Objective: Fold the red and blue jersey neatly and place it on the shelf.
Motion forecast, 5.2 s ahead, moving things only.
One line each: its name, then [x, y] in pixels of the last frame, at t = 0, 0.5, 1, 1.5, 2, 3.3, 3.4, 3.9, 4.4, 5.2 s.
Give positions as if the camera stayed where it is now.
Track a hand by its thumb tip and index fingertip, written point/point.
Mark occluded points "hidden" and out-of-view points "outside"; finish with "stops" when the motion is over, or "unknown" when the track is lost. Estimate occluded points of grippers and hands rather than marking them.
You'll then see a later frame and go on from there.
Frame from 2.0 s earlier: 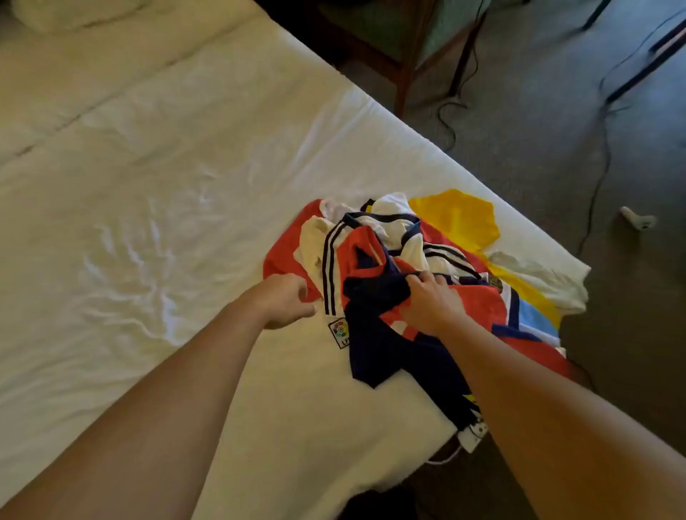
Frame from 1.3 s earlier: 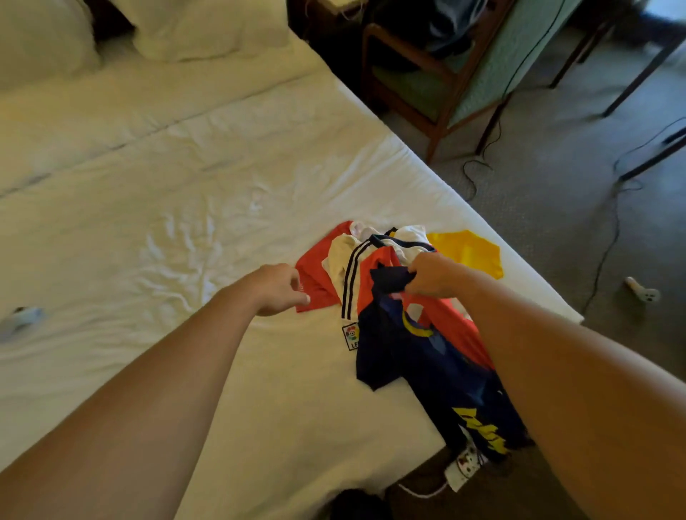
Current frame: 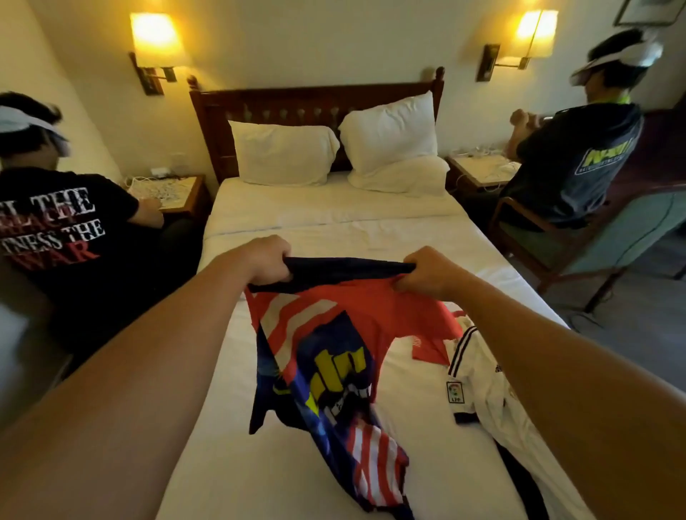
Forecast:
red and blue jersey: [338, 359] [347, 366] [322, 333] [305, 334] [351, 352] [357, 326] [348, 310] [298, 219] [304, 294] [314, 405]
left hand: [289, 277]/[283, 273] [325, 284]/[336, 282] [337, 234]/[340, 232] [282, 216]/[284, 207] [308, 327]/[298, 284] [267, 268]/[252, 281] [257, 245]/[244, 261] [217, 142]/[203, 146] [212, 332]/[202, 337] [346, 505]/[341, 480]
right hand: [395, 291]/[403, 288] [394, 307]/[392, 295] [316, 332]/[319, 322] [330, 314]/[322, 328] [349, 294]/[348, 299] [438, 267]/[437, 273] [432, 251]/[430, 256] [409, 179]/[402, 186] [403, 310]/[398, 312] [431, 465]/[433, 439]

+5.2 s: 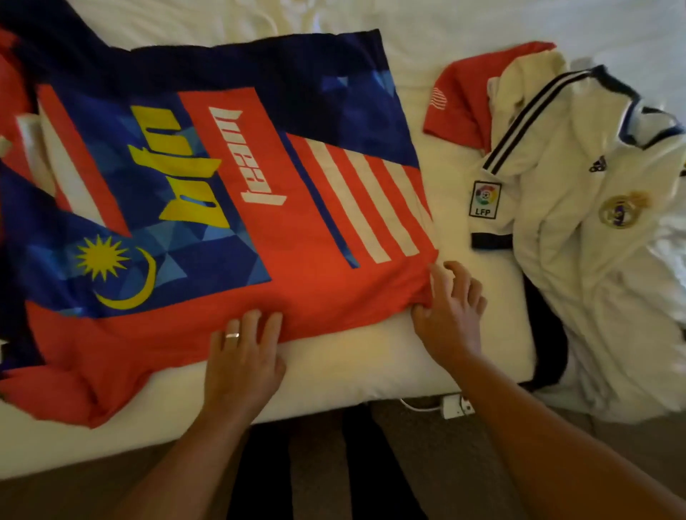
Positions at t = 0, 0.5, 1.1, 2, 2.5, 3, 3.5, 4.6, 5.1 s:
red and blue jersey: [214, 204] [227, 203] [210, 213] [133, 262] [129, 263] [137, 253] [126, 234] [92, 187] [92, 219]
left hand: [272, 358]/[267, 320] [324, 355]/[323, 345] [130, 375]/[120, 368] outside [39, 447]/[37, 449] [15, 480]/[5, 500] outside outside outside
right hand: [419, 306]/[431, 272] [466, 327]/[449, 307] [316, 358]/[316, 350] [128, 445]/[125, 441] [129, 440]/[139, 428] [148, 449]/[167, 451] [18, 256]/[29, 263] outside [21, 285]/[22, 276]

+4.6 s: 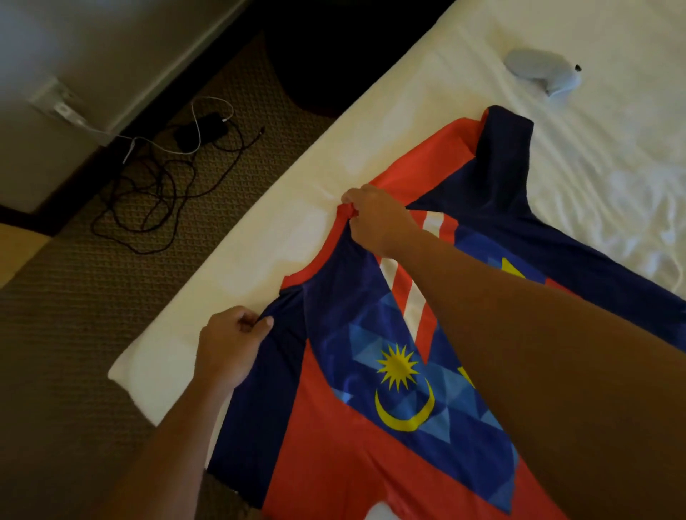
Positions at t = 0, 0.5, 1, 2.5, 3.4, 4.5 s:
red and blue jersey: [472, 327] [471, 375] [490, 422] [523, 412] [539, 384] [543, 350]
left hand: [270, 318]/[265, 332] [236, 369]/[222, 400] [229, 458]/[222, 465] outside [427, 407]/[446, 434] [466, 330]/[471, 341]
right hand: [363, 222]/[346, 204] [352, 346]/[352, 332] outside outside outside outside

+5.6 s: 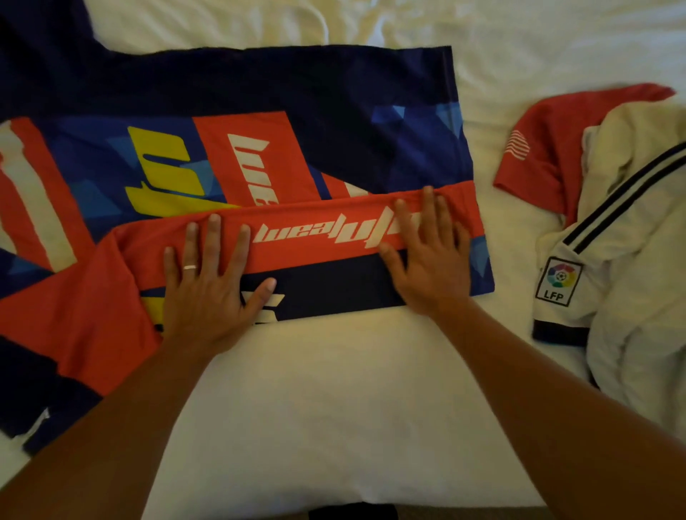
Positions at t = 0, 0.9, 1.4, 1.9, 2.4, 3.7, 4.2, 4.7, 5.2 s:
red and blue jersey: [214, 198] [137, 213] [140, 201] [63, 201] [121, 195] [133, 192] [136, 187] [80, 196] [37, 189]
left hand: [267, 282]/[239, 230] [61, 370]/[59, 379] [110, 404]/[93, 387] outside outside outside outside outside outside
right hand: [385, 244]/[404, 200] [155, 286]/[163, 257] [145, 282]/[153, 246] [139, 285]/[161, 247] [144, 283]/[158, 251] [61, 122]/[77, 109] [31, 207]/[38, 153] outside outside

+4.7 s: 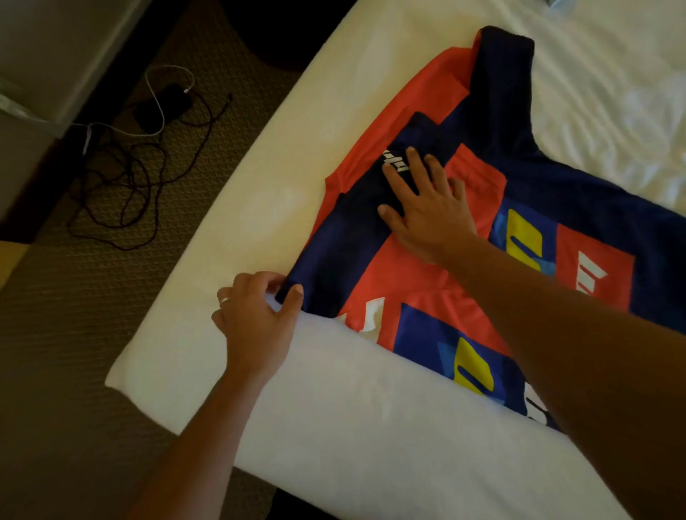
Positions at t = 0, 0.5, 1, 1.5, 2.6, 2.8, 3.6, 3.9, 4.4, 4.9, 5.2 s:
red and blue jersey: [509, 273] [507, 264] [511, 264] [509, 269] [542, 292] [540, 294] [538, 293] [535, 286] [535, 306] [502, 382] [505, 383]
left hand: [294, 286]/[282, 279] [275, 266]/[268, 263] [360, 286]/[337, 238] [363, 283]/[338, 235] [332, 301]/[331, 290] [323, 315]/[320, 300] [371, 362]/[396, 319] [403, 349]/[439, 322] [371, 372]/[424, 343] [325, 464]/[386, 423] [423, 476]/[403, 419]
right hand: [384, 204]/[393, 163] [384, 200]/[394, 159] [400, 191]/[410, 155] [430, 156]/[426, 125] [491, 380]/[483, 374] [482, 387]/[480, 382] [468, 389]/[486, 335] [595, 454]/[614, 411] outside/[658, 463] outside outside

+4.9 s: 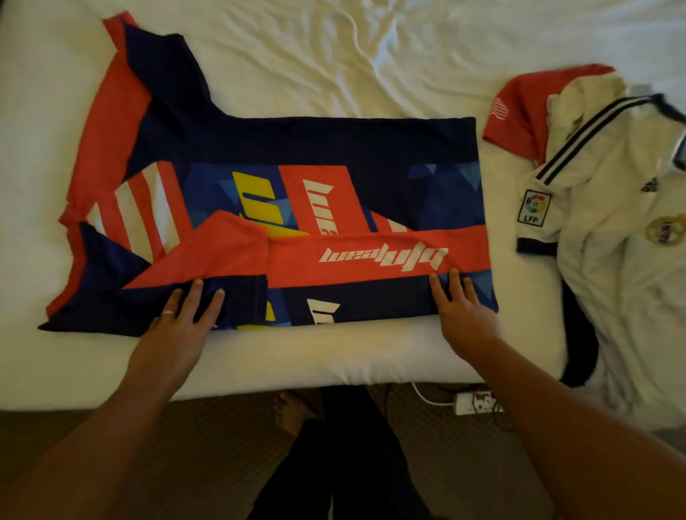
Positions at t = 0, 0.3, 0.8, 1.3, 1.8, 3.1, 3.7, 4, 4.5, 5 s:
red and blue jersey: [268, 220] [267, 219] [272, 227] [273, 231] [278, 262] [272, 272] [272, 272] [297, 271] [278, 261] [300, 258]
left hand: [170, 356]/[210, 303] [225, 310]/[211, 288] [228, 165]/[236, 139] [219, 142]/[221, 124] [213, 226]/[211, 227] [329, 238]/[301, 201] [277, 236]/[249, 206] [147, 260]/[115, 235] [77, 239]/[75, 233] [77, 285]/[93, 294]
right hand: [442, 314]/[436, 272] [424, 276]/[433, 274] [435, 132]/[437, 127] [453, 128]/[450, 124] [477, 223]/[469, 213] [436, 230]/[453, 201] [324, 193]/[339, 171] [223, 160]/[237, 147] [127, 177]/[135, 178] [157, 315]/[174, 323]

